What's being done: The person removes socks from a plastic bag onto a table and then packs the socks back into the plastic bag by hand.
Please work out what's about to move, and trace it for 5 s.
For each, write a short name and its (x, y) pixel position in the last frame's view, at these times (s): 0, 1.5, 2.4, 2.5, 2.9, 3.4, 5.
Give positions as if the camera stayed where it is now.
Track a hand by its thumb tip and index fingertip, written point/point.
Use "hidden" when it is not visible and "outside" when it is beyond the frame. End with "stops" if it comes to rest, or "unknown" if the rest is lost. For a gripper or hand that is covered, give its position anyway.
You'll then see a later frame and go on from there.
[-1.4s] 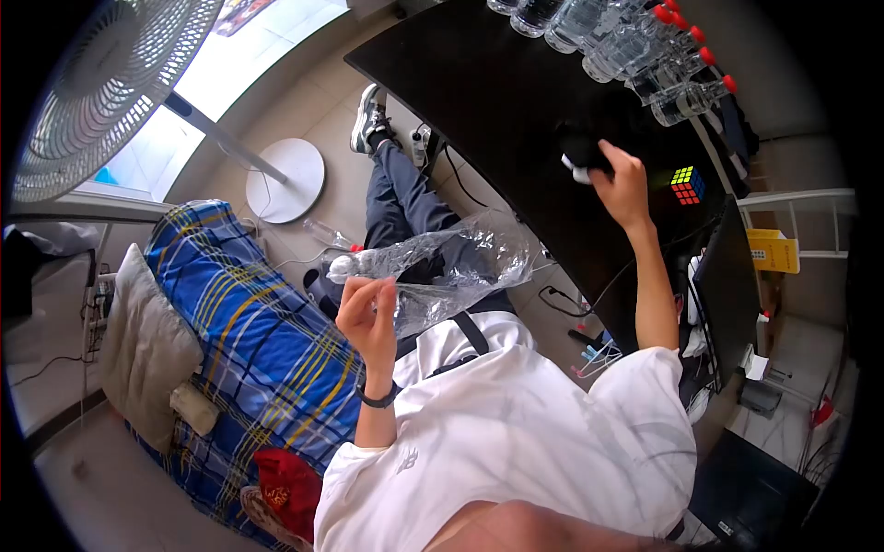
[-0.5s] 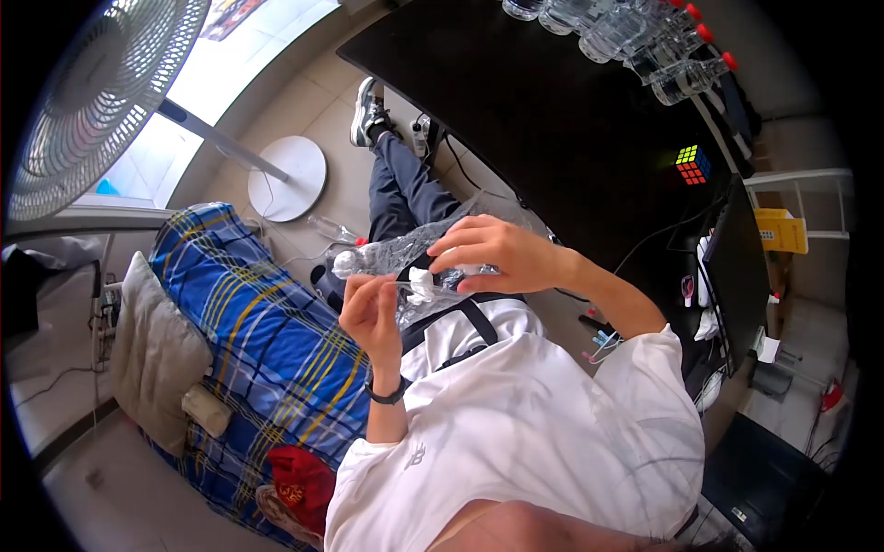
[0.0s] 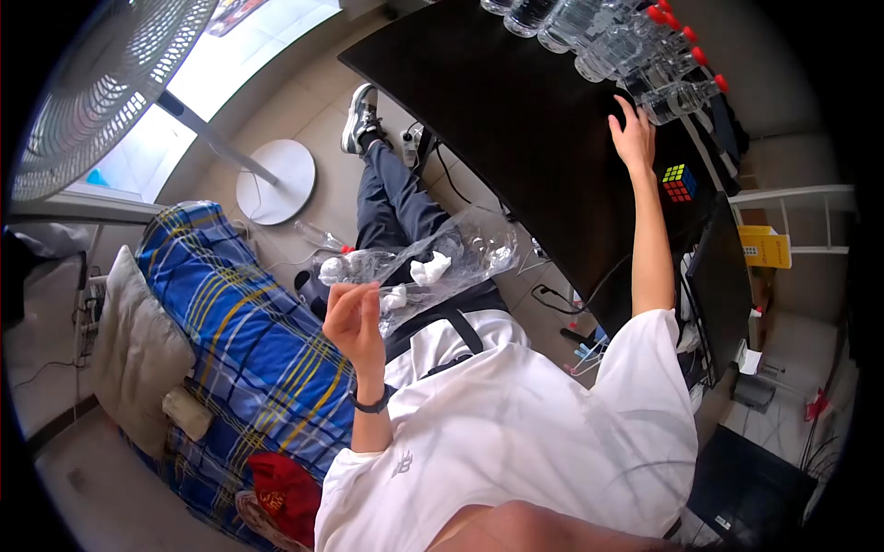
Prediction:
clear plastic bag: (425, 269) (430, 260) (403, 262) (382, 267) (365, 266) (358, 196) (378, 112)
left hand: (374, 286)/(375, 280) (386, 434)/(354, 431) (267, 320)/(262, 293) (296, 268)/(289, 256) (319, 297)/(339, 294) (283, 302)/(307, 266) (240, 218)/(240, 176)
right hand: (614, 111)/(619, 95) (464, 314)/(473, 304) (464, 308)/(474, 298) (461, 309)/(466, 300) (404, 303)/(399, 295) (461, 192)/(452, 178) (607, 188)/(611, 184)

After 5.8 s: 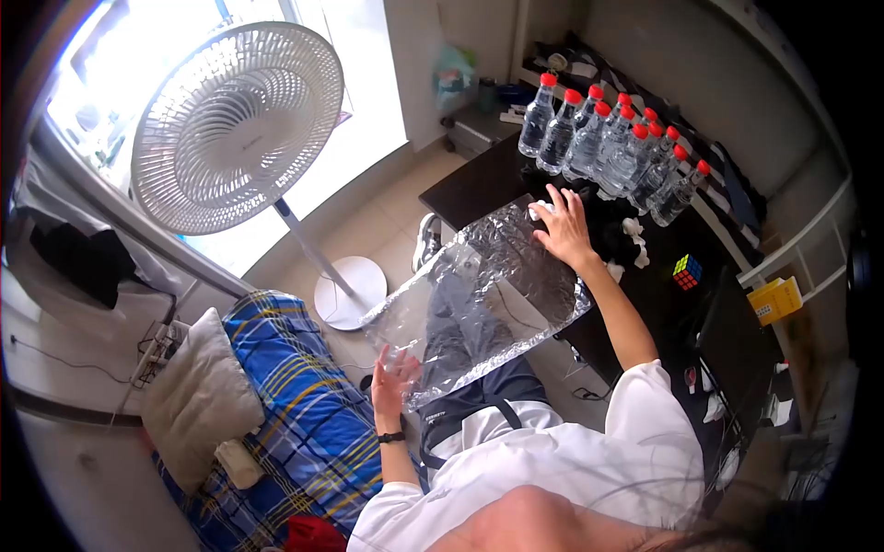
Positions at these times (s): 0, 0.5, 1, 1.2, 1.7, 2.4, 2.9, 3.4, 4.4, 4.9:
clear plastic bag: (472, 297) (457, 360) (423, 373) (418, 374) (407, 357) (446, 332) (474, 326) (481, 326) (479, 335) (480, 334)
balled white sock: (613, 272) (613, 272) (613, 272) (613, 272) (613, 272) (613, 272) (613, 272) (613, 266) (571, 310) (523, 325)
left hand: (375, 359)/(389, 342) (377, 371)/(377, 352) (343, 384)/(344, 368) (340, 386)/(343, 370) (321, 389)/(318, 377) (466, 370)/(458, 344) (464, 366)/(439, 326) (466, 367)/(444, 325) (480, 369)/(460, 326) (478, 372)/(457, 331)
right hand: (536, 229)/(535, 210) (501, 385)/(480, 365) (469, 385)/(458, 371) (455, 374)/(430, 365) (453, 365)/(425, 323) (473, 337)/(467, 297) (587, 290)/(598, 247) (606, 262)/(618, 238) (577, 311)/(553, 298) (523, 321)/(513, 311)

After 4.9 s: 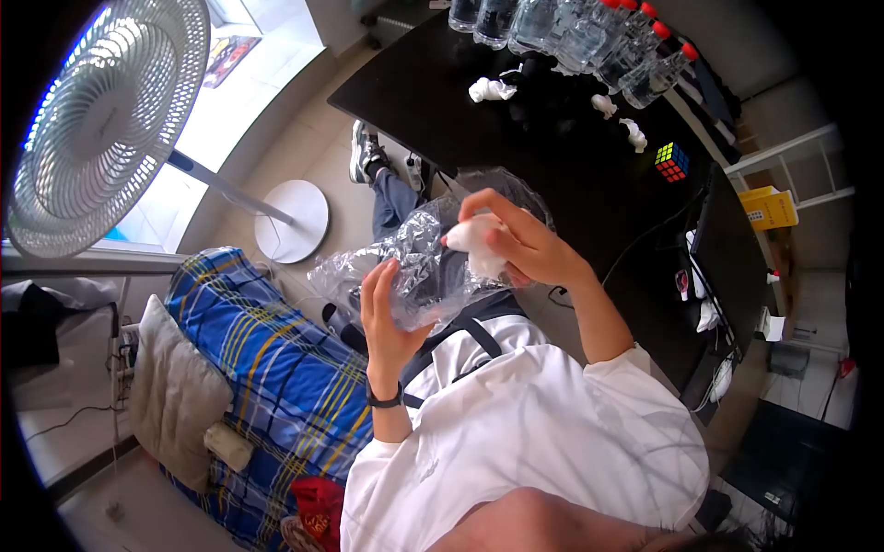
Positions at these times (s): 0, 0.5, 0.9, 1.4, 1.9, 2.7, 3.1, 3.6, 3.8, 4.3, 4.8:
clear plastic bag: (425, 255) (430, 261) (427, 260) (443, 251) (447, 246) (443, 248) (449, 250) (438, 250) (437, 244) (436, 261) (438, 252)
balled white sock: (478, 244) (407, 271) hidden hidden hidden hidden hidden hidden hidden hidden hidden
bunch of black socks: (575, 126) (575, 126) (575, 126) (623, 124) (535, 220) (480, 255) (418, 278) hidden hidden hidden hidden
bunch of white and black socks: (507, 88) (507, 88) (507, 88) (507, 88) (507, 88) (507, 88) (507, 88) (567, 82) (598, 104) (509, 218) hidden
crumpled white sock: (483, 90) (483, 90) (483, 90) (483, 90) (483, 90) (483, 90) (483, 90) (526, 127) (525, 137) stops
left hand: (433, 302)/(395, 258) (425, 303)/(384, 263) (422, 304)/(380, 266) (434, 294)/(392, 252) (451, 288)/(405, 245) (453, 293)/(404, 250) (437, 298)/(390, 259) stops
right hand: (477, 239)/(462, 224) (548, 145)/(551, 131) (558, 112)/(559, 86) (649, 120)/(635, 93) (575, 225)/(551, 200) (502, 290)/(476, 229) (494, 105)/(489, 62) (564, 73)/(555, 74) (609, 93)/(578, 92) (514, 235)/(496, 203) (554, 192)/(542, 145)

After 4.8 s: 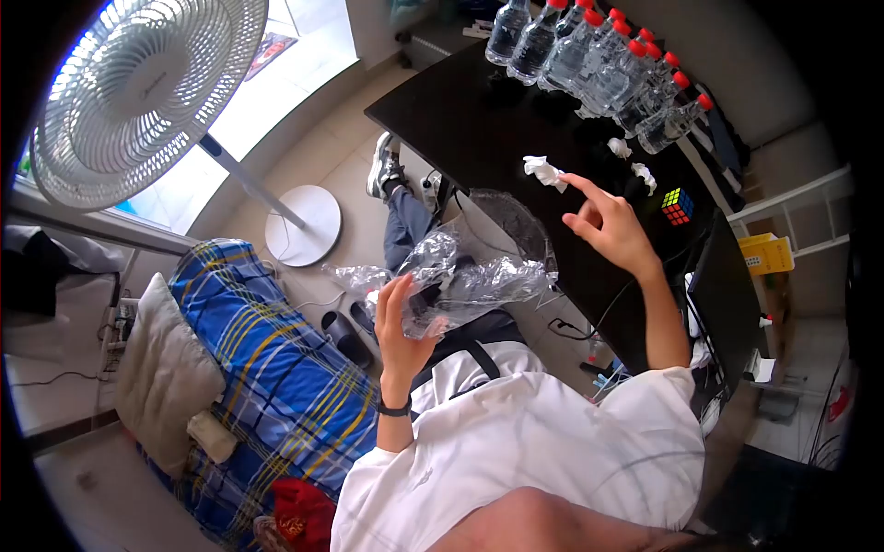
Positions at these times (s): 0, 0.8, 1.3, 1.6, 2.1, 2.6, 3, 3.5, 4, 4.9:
clear plastic bag: (456, 269) (456, 278) (457, 276) (463, 265) (475, 271) (471, 273) (442, 281) (436, 284) (449, 280) (444, 284)
twisted white sock with black sock: (644, 177) (644, 177) (644, 177) (644, 177) (644, 177) (644, 177) (644, 177) (637, 187) (629, 201) (513, 289)
left hand: (445, 312)/(412, 272) (436, 314)/(402, 280) (428, 324)/(404, 293) (431, 325)/(404, 291) (434, 327)/(398, 288) (443, 323)/(409, 288) (416, 323)/(391, 303) (422, 325)/(390, 297) (436, 320)/(401, 286) (450, 327)/(408, 289)
right hand: (568, 225)/(562, 180) (536, 259)/(510, 250) outside/(442, 544) outside outside (593, 538)/outside outside (604, 165)/(626, 130) (599, 208)/(607, 178) (526, 259)/(521, 251)

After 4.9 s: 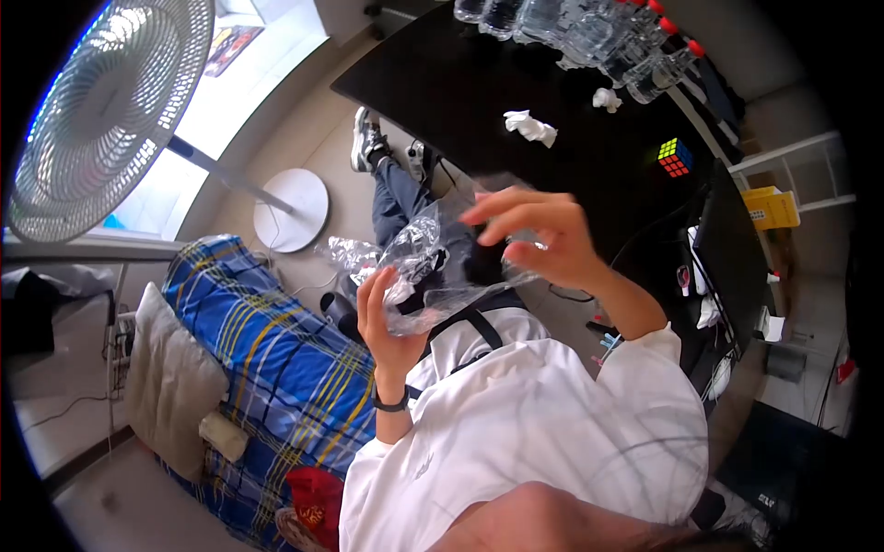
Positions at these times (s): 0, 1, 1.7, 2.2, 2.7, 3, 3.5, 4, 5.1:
clear plastic bag: (428, 255) (438, 249) (431, 255) (423, 256) (426, 262) (424, 293) (413, 259) (387, 235) (386, 259)
crumpled white sock: (530, 128) (597, 109) (577, 209) (510, 239) (419, 282) (417, 298) hidden hidden hidden
small white sock: (606, 99) (598, 109) (569, 183) (511, 206) (392, 281) (380, 300) hidden hidden hidden
black sock: hidden (526, 62) (526, 62) (526, 62) (526, 62) (526, 62) (526, 62) (505, 50) (402, 247)
left hand: (439, 300)/(390, 265) (424, 294)/(382, 266) (429, 296)/(387, 265) (433, 297)/(385, 265) (423, 301)/(373, 270) (405, 328)/(346, 300) (395, 310)/(336, 286) (389, 286)/(333, 266) (402, 298)/(334, 277)
right hand: (510, 221)/(504, 213) (580, 94)/(593, 86) (535, 218)/(541, 203) (500, 281)/(487, 209) (484, 204)/(472, 142) (490, 206)/(469, 163) (473, 177)/(455, 145) (483, 55)/(494, 25) (443, 308)/(408, 264)

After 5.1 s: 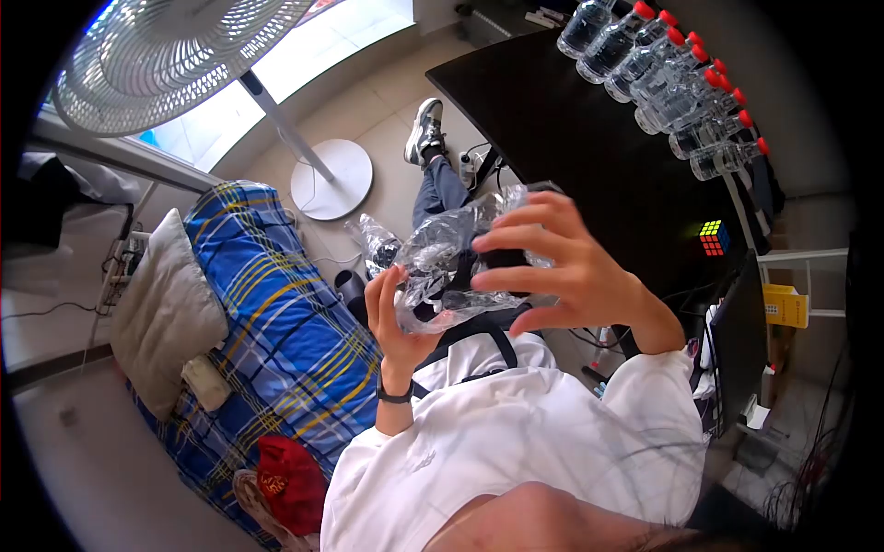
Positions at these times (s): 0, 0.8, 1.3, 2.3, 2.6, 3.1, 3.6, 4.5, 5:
clear plastic bag: (449, 259) (456, 250) (456, 256) (420, 254) (458, 302) (410, 319) (451, 212) (721, 179) (759, 173)
black sock: (503, 258) (462, 261) hidden hidden hidden hidden hidden hidden hidden
left hand: (452, 301)/(395, 262) (432, 300)/(376, 266) (412, 354)/(311, 274) (335, 278)/(323, 258) (332, 317)/(328, 300) (272, 346)/(264, 314) (388, 468)/(232, 436) (610, 142)/(601, 138) (607, 149)/(587, 108)
right hand: (512, 324)/(495, 274) (601, 262)/(601, 213) (485, 229)/(438, 221) (494, 261)/(463, 258) (493, 280)/(456, 279) (522, 273)/(484, 270) (563, 237)/(525, 225) (787, 193)/(794, 163) unknown

